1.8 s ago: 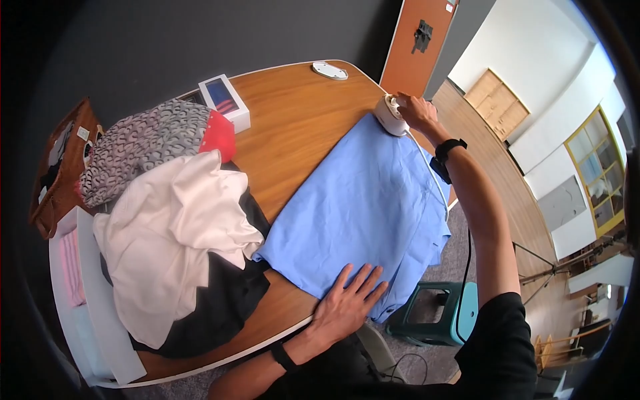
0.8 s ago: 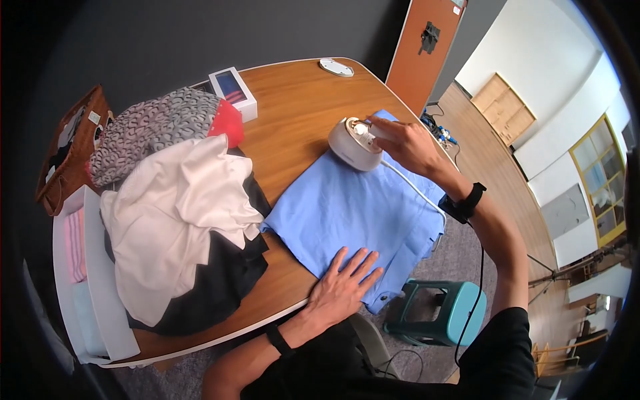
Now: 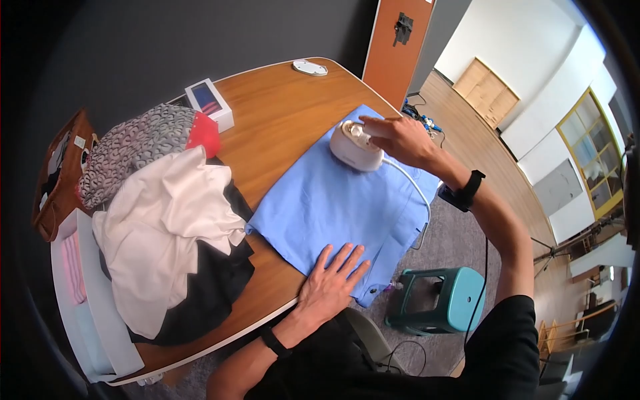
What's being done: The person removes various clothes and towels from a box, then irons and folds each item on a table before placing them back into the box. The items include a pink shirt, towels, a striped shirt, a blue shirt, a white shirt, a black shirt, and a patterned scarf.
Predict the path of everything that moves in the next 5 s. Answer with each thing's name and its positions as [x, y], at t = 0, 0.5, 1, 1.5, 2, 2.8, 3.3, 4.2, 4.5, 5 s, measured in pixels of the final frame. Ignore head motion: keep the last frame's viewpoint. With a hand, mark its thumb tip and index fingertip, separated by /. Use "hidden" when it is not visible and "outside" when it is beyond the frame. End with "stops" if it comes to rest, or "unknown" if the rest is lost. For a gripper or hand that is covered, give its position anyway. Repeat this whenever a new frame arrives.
light blue shirt: [342, 206] [348, 198] [355, 204] [355, 211] [354, 219] [362, 244] [370, 246] [353, 216] [349, 216] [348, 211]
small white corded iron: [356, 146] [416, 139] [423, 134] [412, 129] stops
left hand: [347, 288]/[367, 263] [342, 281]/[364, 259] [343, 279]/[348, 258] [340, 292]/[355, 266] [267, 292]/[288, 264] [250, 313]/[271, 299] [289, 296]/[326, 278] [297, 201]/[289, 208] [296, 173]/[289, 176] [289, 157]/[284, 160]
right hand: [376, 143]/[362, 121] [433, 139]/[429, 121] [438, 133]/[440, 119] [425, 133]/[432, 116] [385, 288]/[396, 275] [394, 308]/[390, 288] [414, 305]/[408, 283] [408, 199]/[404, 207] [404, 186]/[403, 199] [404, 182]/[409, 193]

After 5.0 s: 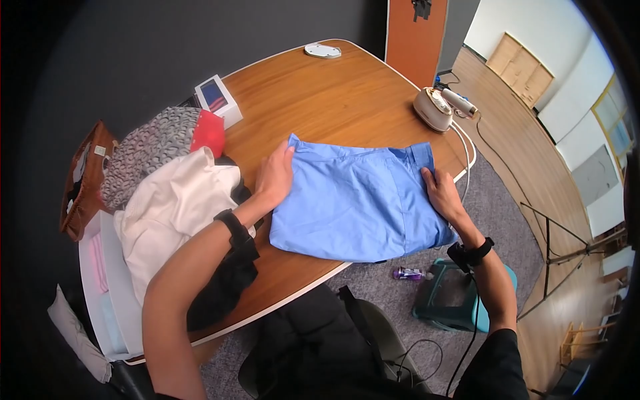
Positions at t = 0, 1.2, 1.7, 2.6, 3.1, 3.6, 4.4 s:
light blue shirt: [358, 202] [351, 205] [349, 208] [353, 212] [365, 212] stops
left hand: [292, 147]/[289, 150] [295, 231]/[278, 198] [286, 252]/[271, 208] [288, 251]/[273, 210] [299, 258]/[280, 206] [290, 253]/[273, 207] [342, 244]/[348, 210]
right hand: [423, 169]/[430, 181] [338, 197]/[338, 164] unknown

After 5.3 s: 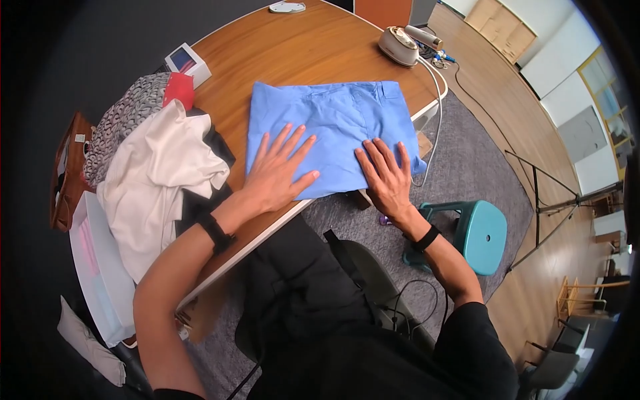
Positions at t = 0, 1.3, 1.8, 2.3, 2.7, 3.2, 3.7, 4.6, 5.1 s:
light blue shirt: [332, 137] [308, 125] [307, 124] [315, 112] [313, 109] [313, 110] [305, 124] hidden hidden
small white corded iron: [398, 46] [398, 46] [398, 46] [398, 46] [395, 45] [407, 28] [300, 97] [319, 59] [357, 53]
left hand: [314, 175]/[312, 137] [276, 162]/[246, 130] [315, 204]/[321, 158] [278, 180]/[272, 140] [297, 201]/[294, 160] [317, 220]/[342, 166] [317, 217]/[339, 164] unknown
right hand: [369, 172]/[359, 152] [402, 101]/[382, 81] [351, 111]/[357, 83] [352, 85]/[347, 63] [390, 35]/[393, 19] [422, 27]/[425, 14] [308, 93]/[304, 65] [318, 61]/[325, 43] [359, 56]/[364, 39]

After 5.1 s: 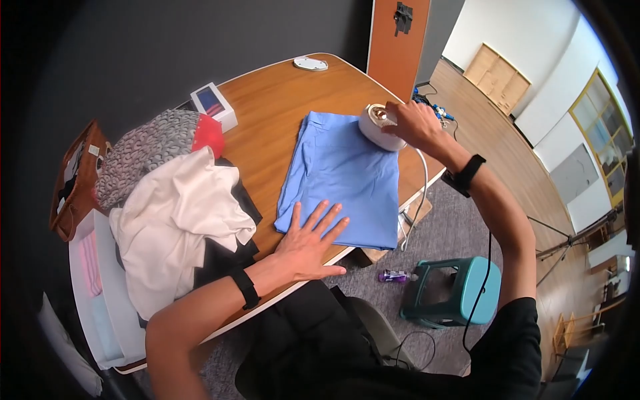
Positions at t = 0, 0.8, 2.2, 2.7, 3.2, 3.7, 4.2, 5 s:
light blue shirt: hidden [350, 177] [349, 232] [335, 188] [340, 184] [339, 186] [339, 188] [333, 180]
small white corded iron: [382, 128] [429, 130] stops
right hand: [385, 132]/[390, 115] [429, 126]/[438, 118] [400, 245]/[386, 225] [382, 188]/[383, 202] [381, 158]/[386, 173] [381, 157]/[392, 159] [375, 151]/[366, 144] [351, 170]/[353, 150]

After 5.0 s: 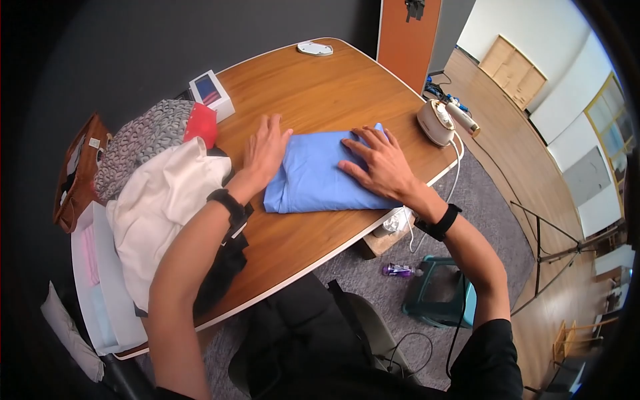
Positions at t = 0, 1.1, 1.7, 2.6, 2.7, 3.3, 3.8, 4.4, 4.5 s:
light blue shirt: [328, 172] [333, 174] [335, 172] [362, 192] [369, 191] [371, 202] [369, 204] [368, 194] [368, 194]
small white corded iron: [436, 122] [436, 122] [436, 122] [429, 112] [410, 117] [368, 150] [370, 175] [396, 189] [397, 185]
left hand: [293, 130]/[283, 120] [323, 187]/[323, 148] [323, 193]/[305, 153] [335, 243]/[354, 221] [348, 249]/[364, 223] [346, 254]/[353, 236] [336, 249]/[341, 234] stops
right hand: [347, 162]/[351, 139] [360, 161]/[369, 136] [364, 160]/[387, 140] [448, 117]/[450, 97] [432, 119]/[432, 95] [367, 149]/[371, 129] [379, 187]/[371, 146] [408, 196]/[403, 157] [410, 196]/[405, 157]

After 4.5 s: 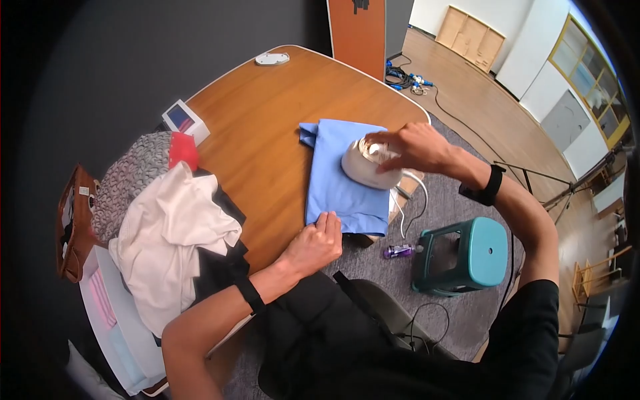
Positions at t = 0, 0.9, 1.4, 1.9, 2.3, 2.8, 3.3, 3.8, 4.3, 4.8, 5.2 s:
light blue shirt: [346, 178] [350, 178] [343, 169] [353, 184] [330, 184] [334, 198] [334, 189] [335, 189] [337, 187] [323, 200] [174, 333]
small white corded iron: [371, 164] [363, 131] [411, 113] [426, 122] [383, 127] [318, 155] [318, 122] [352, 114] [387, 111] [387, 118] [387, 118]
left hand: [327, 235]/[330, 219] [338, 236]/[341, 224] [374, 226]/[375, 216] [347, 209]/[347, 168] [367, 217]/[339, 177] [342, 268]/[349, 209] [340, 268]/[350, 210] [340, 268]/[351, 211] [335, 253]/[348, 208] [315, 247]/[315, 217] [164, 349]/[171, 330]
right hand: [384, 170]/[372, 136] [370, 135]/[367, 105] [418, 119]/[421, 95] [436, 135]/[438, 103] [393, 141]/[393, 105] [328, 162]/[316, 134] [321, 131]/[313, 106] [357, 123]/[348, 99] [387, 114]/[385, 94] [383, 119]/[381, 92] [275, 242]/[259, 215]

